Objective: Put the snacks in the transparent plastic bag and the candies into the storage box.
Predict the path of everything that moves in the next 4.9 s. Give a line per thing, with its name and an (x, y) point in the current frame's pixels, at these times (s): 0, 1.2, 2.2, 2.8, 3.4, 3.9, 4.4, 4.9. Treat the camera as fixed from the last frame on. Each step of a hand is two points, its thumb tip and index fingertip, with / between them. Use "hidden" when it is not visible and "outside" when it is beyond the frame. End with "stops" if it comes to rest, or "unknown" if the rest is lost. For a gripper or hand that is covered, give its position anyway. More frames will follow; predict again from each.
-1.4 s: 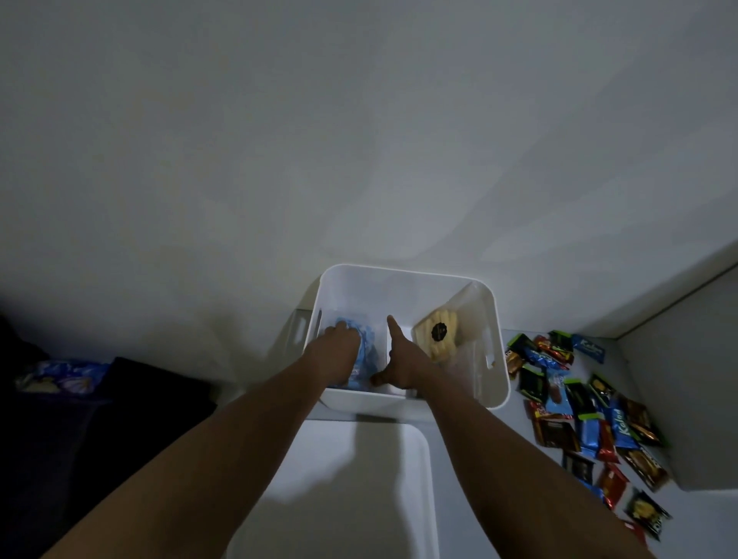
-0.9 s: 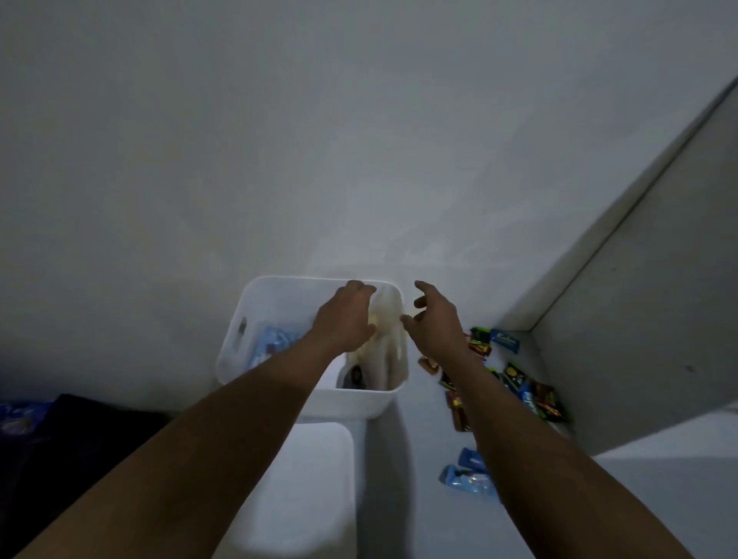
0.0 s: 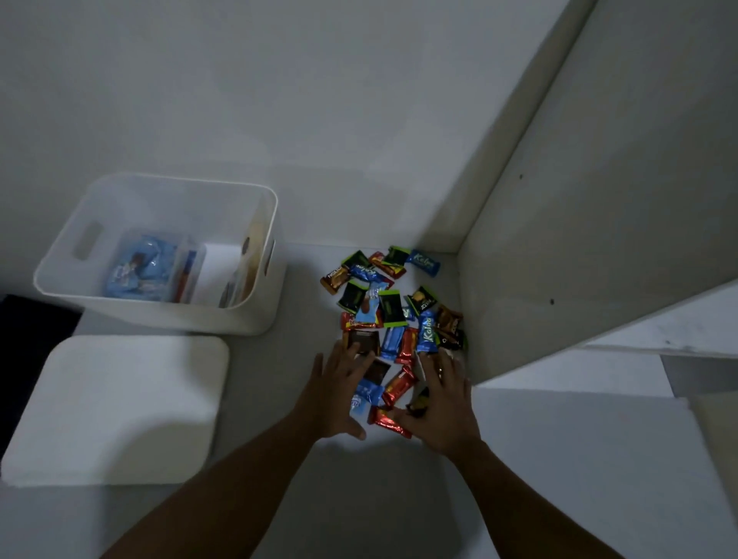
handful of blue, red and brown candies: (366, 371) (361, 351) (366, 340) (370, 341) (366, 328) (357, 276) (146, 188) (195, 275)
handful of orange and blue candies: (407, 375) (400, 343) (396, 343) (401, 347) (403, 332) (422, 266) (244, 152) (210, 220)
left hand: (368, 434)/(369, 351) (371, 371)/(371, 332) (384, 367)/(374, 341) (379, 356)/(369, 339) (373, 339)/(363, 330) (370, 293)/(356, 288) (169, 196)/(147, 191) (194, 276)/(188, 273)
right hand: (386, 410)/(420, 352) (389, 365)/(402, 322) (379, 358)/(392, 328) (389, 353)/(399, 333) (387, 339)/(401, 320) (403, 277)/(421, 257) (196, 171)/(227, 135) (158, 214)/(190, 221)

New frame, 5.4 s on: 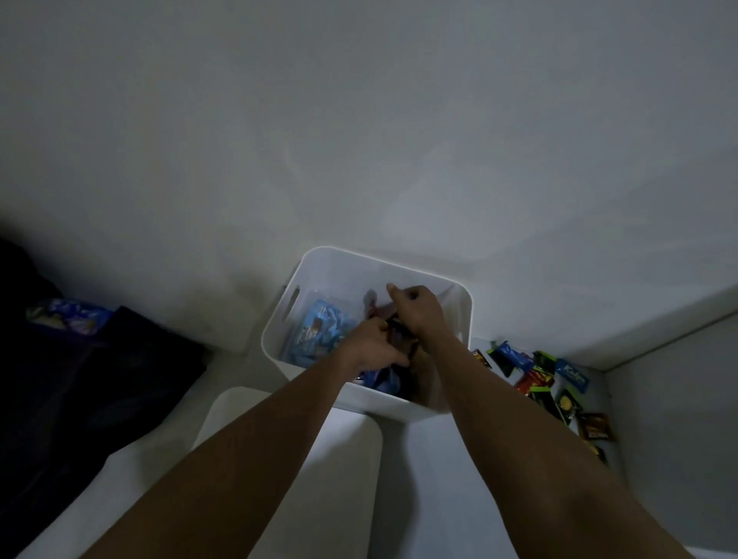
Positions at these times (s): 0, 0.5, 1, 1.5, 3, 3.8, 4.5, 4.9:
handful of red, blue and dark candies: (510, 363) (510, 363) (510, 363) (510, 363) (513, 371) (511, 374) (512, 373) (504, 387)
handful of black and green candies: (565, 398) (565, 398) (565, 398) (565, 398) (544, 374) stops
transparent plastic bag of snacks: (429, 367) (435, 345) (445, 352) stops
left hand: (406, 360)/(401, 334) (423, 336)/(418, 325) (552, 385)/(534, 355) (532, 416)/(499, 357) (520, 387)/(519, 370) (520, 379)/(509, 367) (516, 381)/(507, 366) (504, 397)/(499, 379)
right hand: (387, 281)/(397, 300) (452, 280)/(451, 293) (587, 373)/(585, 375) (562, 431)/(604, 402) (533, 393)/(537, 356) (536, 387)/(538, 366) stops

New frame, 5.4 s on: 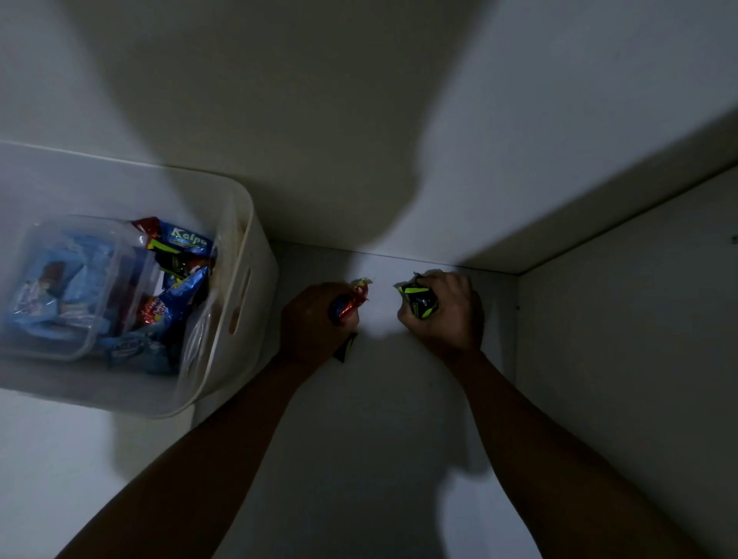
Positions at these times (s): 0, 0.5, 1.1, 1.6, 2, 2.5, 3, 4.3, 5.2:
handful of red, blue and dark candies: (348, 305) (352, 316) (354, 302) (376, 314) (364, 310) (373, 271) (74, 223) (150, 294) (148, 302)
handful of black and green candies: (420, 299) (418, 297) (417, 297) (416, 297) (416, 298) (459, 271) (245, 166) (168, 265) (168, 265)
left hand: (350, 309)/(351, 294) (360, 360)/(342, 316) (362, 320)/(350, 295) (383, 326)/(377, 299) (376, 326)/(358, 299) (379, 312)/(382, 301) (69, 282)/(27, 261) (65, 293)/(90, 271) outside
right hand: (407, 304)/(417, 283) (406, 303)/(417, 283) (404, 304)/(417, 282) (405, 306)/(417, 282) (404, 305)/(417, 284) (439, 286)/(457, 262) (138, 209)/(175, 151) (79, 178)/(142, 224) (40, 547)/(46, 540)

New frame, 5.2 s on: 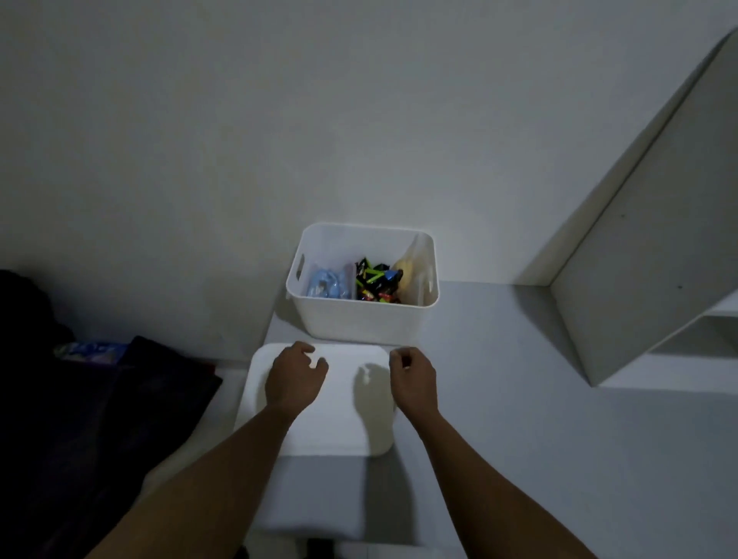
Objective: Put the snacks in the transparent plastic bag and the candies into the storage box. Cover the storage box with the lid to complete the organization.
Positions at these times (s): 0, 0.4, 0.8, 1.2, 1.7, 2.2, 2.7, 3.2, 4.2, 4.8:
white plastic lid: (317, 399) (316, 398) (313, 403) (323, 367) (357, 274) (363, 260) (363, 261) (361, 263) (363, 269) (366, 276)
left hand: (323, 359)/(315, 352) (280, 429)/(241, 396) (273, 447)/(244, 386) (283, 416)/(249, 358) (319, 313)/(290, 271) (328, 285)/(303, 262) (323, 283)/(300, 261) (321, 284)/(300, 261) (330, 281)/(301, 249) (344, 248)/(318, 223)
right hand: (396, 353)/(391, 358) (360, 424)/(392, 410) (348, 437)/(394, 400) (364, 416)/(408, 369) (411, 298)/(437, 284) (425, 283)/(432, 277) (426, 278)/(428, 277) (426, 279)/(430, 276) (405, 271)/(429, 259) (401, 241)/(425, 229)

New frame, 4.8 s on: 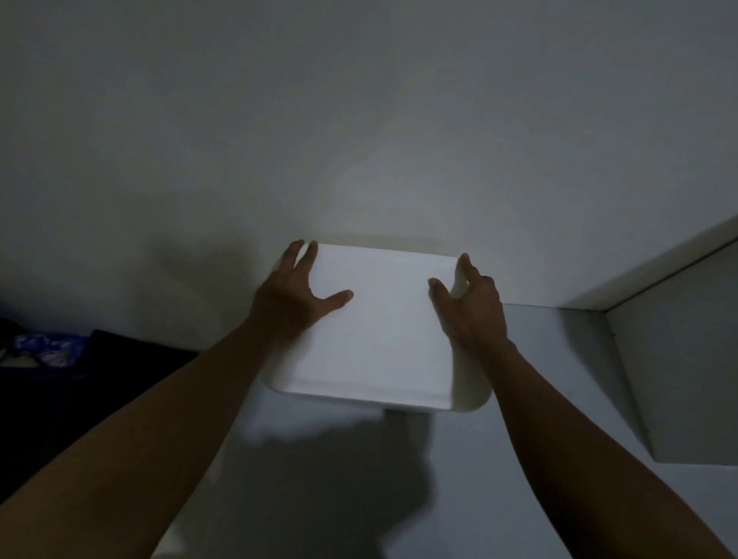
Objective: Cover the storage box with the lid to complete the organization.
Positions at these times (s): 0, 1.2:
left hand: (350, 291)/(311, 242) (371, 379)/(342, 303)
right hand: (434, 279)/(468, 255) (398, 354)/(423, 318)

